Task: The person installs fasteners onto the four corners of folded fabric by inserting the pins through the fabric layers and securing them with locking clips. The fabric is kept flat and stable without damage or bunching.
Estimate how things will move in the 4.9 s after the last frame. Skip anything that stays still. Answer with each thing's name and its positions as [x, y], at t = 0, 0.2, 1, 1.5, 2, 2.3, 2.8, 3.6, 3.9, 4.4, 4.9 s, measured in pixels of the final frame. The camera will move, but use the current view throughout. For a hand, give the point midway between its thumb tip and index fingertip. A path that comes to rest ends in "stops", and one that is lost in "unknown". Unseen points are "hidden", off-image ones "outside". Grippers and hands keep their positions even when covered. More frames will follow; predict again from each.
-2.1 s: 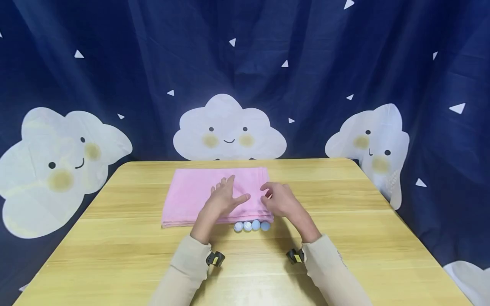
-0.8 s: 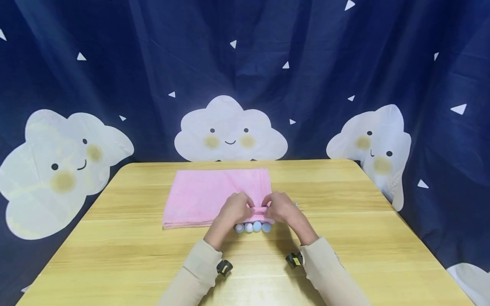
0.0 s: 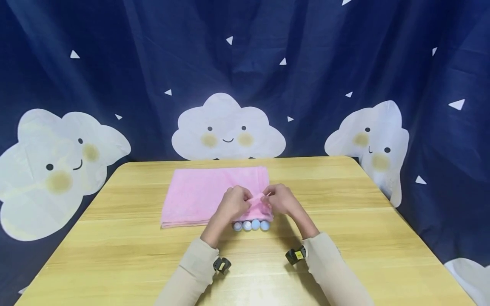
small blue fastener pin: hidden hidden [284, 205] [285, 207] [282, 199] [280, 195] [273, 193] [267, 194] [264, 195] [259, 197] [258, 197]
left hand: [251, 203] [253, 202] [250, 199] stops
right hand: [261, 200] [261, 200] [275, 190] [283, 203] [281, 203] [279, 194] [272, 192] [265, 197] [262, 198] [258, 202] [257, 202]

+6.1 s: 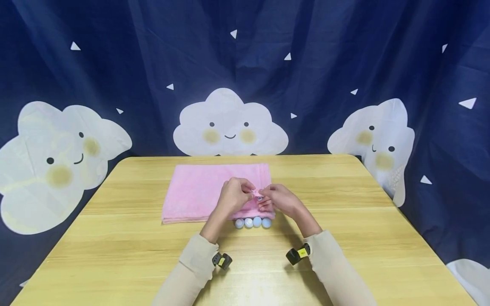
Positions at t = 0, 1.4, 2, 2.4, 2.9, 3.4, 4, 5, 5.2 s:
round light blue fastener cap: [266, 223] [266, 223] [266, 223] [266, 223] [270, 222] [263, 204] [251, 183] stops
left hand: [253, 194] [252, 196] [269, 224] [268, 226] [267, 226] [264, 207] [253, 183] stops

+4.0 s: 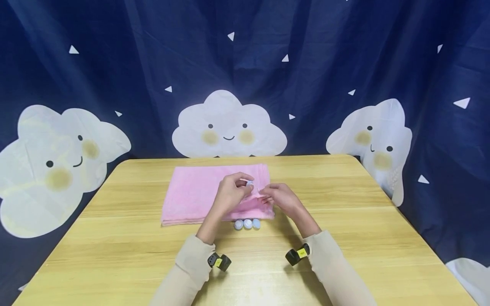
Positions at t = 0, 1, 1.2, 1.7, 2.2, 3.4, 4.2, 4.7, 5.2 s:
round light blue fastener cap: [250, 184] [252, 184] [252, 184] [252, 184] [256, 186] [258, 189] [258, 190] [257, 192] [250, 186]
left hand: [252, 184] [251, 183] [251, 183] [252, 183] [253, 185] [254, 190] [255, 192] [254, 202] [245, 191]

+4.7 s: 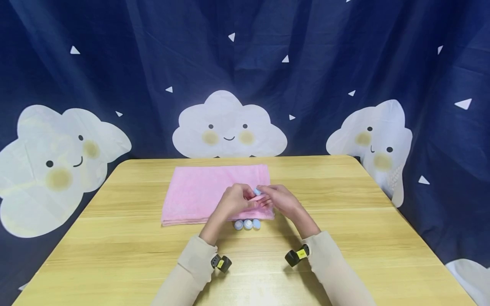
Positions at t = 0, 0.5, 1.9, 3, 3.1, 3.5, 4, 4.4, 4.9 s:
left hand: [254, 202] [246, 192] [227, 175] [235, 192] [234, 193] [246, 197] [248, 217] [248, 216] [245, 207]

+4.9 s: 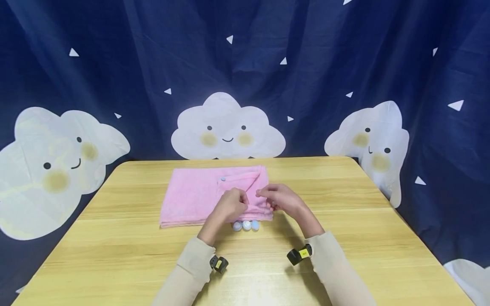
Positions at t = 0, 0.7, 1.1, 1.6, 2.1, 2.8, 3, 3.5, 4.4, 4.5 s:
small blue fastener pin: hidden hidden hidden hidden [294, 204] [292, 204] hidden hidden [288, 188] [286, 188]
left hand: [244, 208] [243, 200] [251, 199] [250, 198] [247, 195] [245, 194] [245, 194] [246, 195] [245, 191] [246, 191]
right hand: [256, 196] [260, 200] [261, 197] [261, 196] [277, 186] [294, 200] [297, 203] [297, 200] [286, 187] [284, 188]

